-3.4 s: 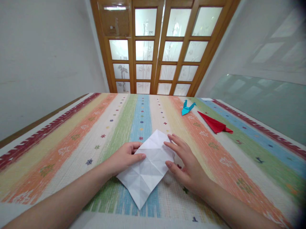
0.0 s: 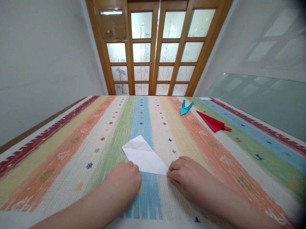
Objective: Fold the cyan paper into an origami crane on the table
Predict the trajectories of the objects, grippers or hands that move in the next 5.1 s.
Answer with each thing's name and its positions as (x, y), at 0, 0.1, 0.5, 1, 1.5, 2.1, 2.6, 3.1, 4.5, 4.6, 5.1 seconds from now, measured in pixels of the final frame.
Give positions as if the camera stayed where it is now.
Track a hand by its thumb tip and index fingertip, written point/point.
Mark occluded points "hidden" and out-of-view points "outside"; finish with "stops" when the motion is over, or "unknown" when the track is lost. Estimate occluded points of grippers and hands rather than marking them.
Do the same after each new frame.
white origami paper: (143, 158) (143, 158) (152, 157) (158, 157) (161, 158) (163, 159) (164, 155) (151, 161) (151, 161) (151, 161) (154, 162)
left hand: (134, 179)/(135, 182) (134, 180)/(135, 182) (141, 175)/(140, 169) (154, 180)/(153, 159) (144, 173)/(154, 163) (152, 175)/(154, 168) (148, 160)/(150, 156) (151, 156)/(154, 158) (144, 152)/(138, 165) (142, 155)/(134, 166) (145, 161)/(150, 160)

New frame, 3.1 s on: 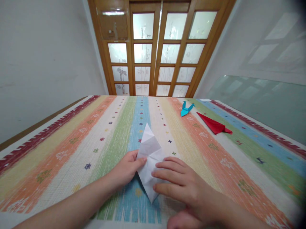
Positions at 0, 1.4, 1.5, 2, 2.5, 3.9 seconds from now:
white origami paper: (151, 163) (150, 163) (150, 162) (154, 164) (154, 164) (157, 164)
left hand: (151, 158)/(153, 159) (144, 154)/(137, 166) (142, 156)/(133, 167) (144, 163)/(149, 162) (148, 175)/(155, 166) (149, 179)/(155, 167)
right hand: (164, 220)/(154, 189) (170, 176)/(156, 172) (170, 177)/(156, 175) (165, 162)/(159, 152) (164, 164)/(159, 162) (181, 168)/(167, 151)

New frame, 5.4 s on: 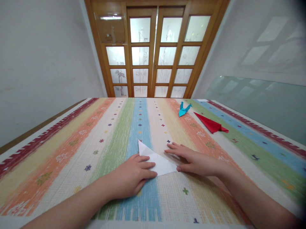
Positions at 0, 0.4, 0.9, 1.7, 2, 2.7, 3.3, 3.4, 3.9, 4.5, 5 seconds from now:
white origami paper: (157, 163) (155, 162) (156, 160) (156, 162) (154, 160) (155, 162) (153, 161) (152, 161) (159, 161) (157, 156) (168, 156)
left hand: (150, 179)/(160, 178) (149, 186)/(152, 187) (146, 173)/(156, 170) (154, 171)/(155, 166) (152, 164)/(152, 166) (151, 164)/(145, 168) (148, 160)/(141, 159) (147, 160)/(142, 160) (151, 160)/(143, 140) (146, 162)/(152, 144) (147, 166)/(160, 151)
right hand: (178, 169)/(165, 152) (175, 163)/(166, 152) (166, 157)/(159, 156) (162, 173)/(151, 164) (161, 176)/(150, 164) (165, 162)/(164, 144) (157, 169)/(154, 144) (158, 167)/(155, 144) (163, 165)/(157, 141) (158, 163)/(157, 149) (164, 156)/(162, 140)

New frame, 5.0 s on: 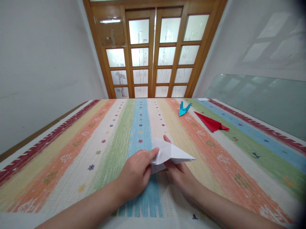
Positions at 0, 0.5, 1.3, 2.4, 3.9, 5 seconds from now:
white origami paper: (167, 155) (158, 172) (155, 165) (145, 160) (156, 160) (157, 174)
left hand: (148, 165)/(159, 150) (153, 167)/(155, 145) (146, 159)/(153, 145) (153, 159)/(153, 159) (147, 163)/(156, 157) (149, 152)/(148, 148)
right hand: (164, 155)/(161, 140) (157, 173)/(156, 146) (163, 165)/(159, 145) (160, 154)/(154, 162) (164, 148)/(155, 152) (160, 154)/(159, 151)

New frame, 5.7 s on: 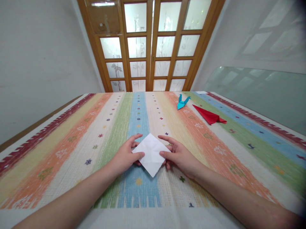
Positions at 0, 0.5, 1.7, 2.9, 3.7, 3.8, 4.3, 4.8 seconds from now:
white origami paper: (152, 154) (150, 161) (152, 162) (149, 162) (150, 161) (150, 161) (150, 159) (150, 158)
left hand: (147, 153)/(143, 136) (141, 154)/(146, 145) (149, 170)/(150, 148) (147, 172)/(144, 155) (140, 172)/(137, 167) (141, 172)/(137, 167) (144, 162)/(135, 166) (142, 158)/(137, 163)
right hand: (159, 153)/(158, 137) (161, 160)/(152, 151) (165, 170)/(157, 150) (158, 162)/(149, 148) (165, 171)/(160, 156) (164, 170)/(160, 156) (162, 157)/(162, 157) (162, 156)/(160, 155)

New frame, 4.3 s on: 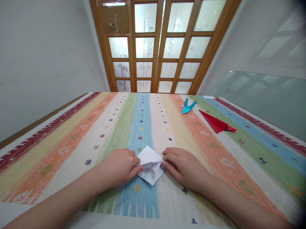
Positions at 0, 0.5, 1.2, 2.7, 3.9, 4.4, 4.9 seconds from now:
white origami paper: (151, 165) (150, 164) (151, 165) (153, 172) (154, 171) (155, 171) (156, 172)
left hand: (144, 168)/(135, 171) (142, 164)/(137, 167) (143, 172)/(140, 169) (145, 165)/(155, 157) (146, 163)/(154, 155) (150, 174)/(158, 168) (149, 178)/(158, 164)
right hand: (163, 164)/(163, 163) (164, 163)/(161, 161) (163, 164)/(160, 166) (161, 167)/(151, 159) (164, 171)/(157, 170) (166, 170)/(162, 173) (168, 167)/(166, 168)

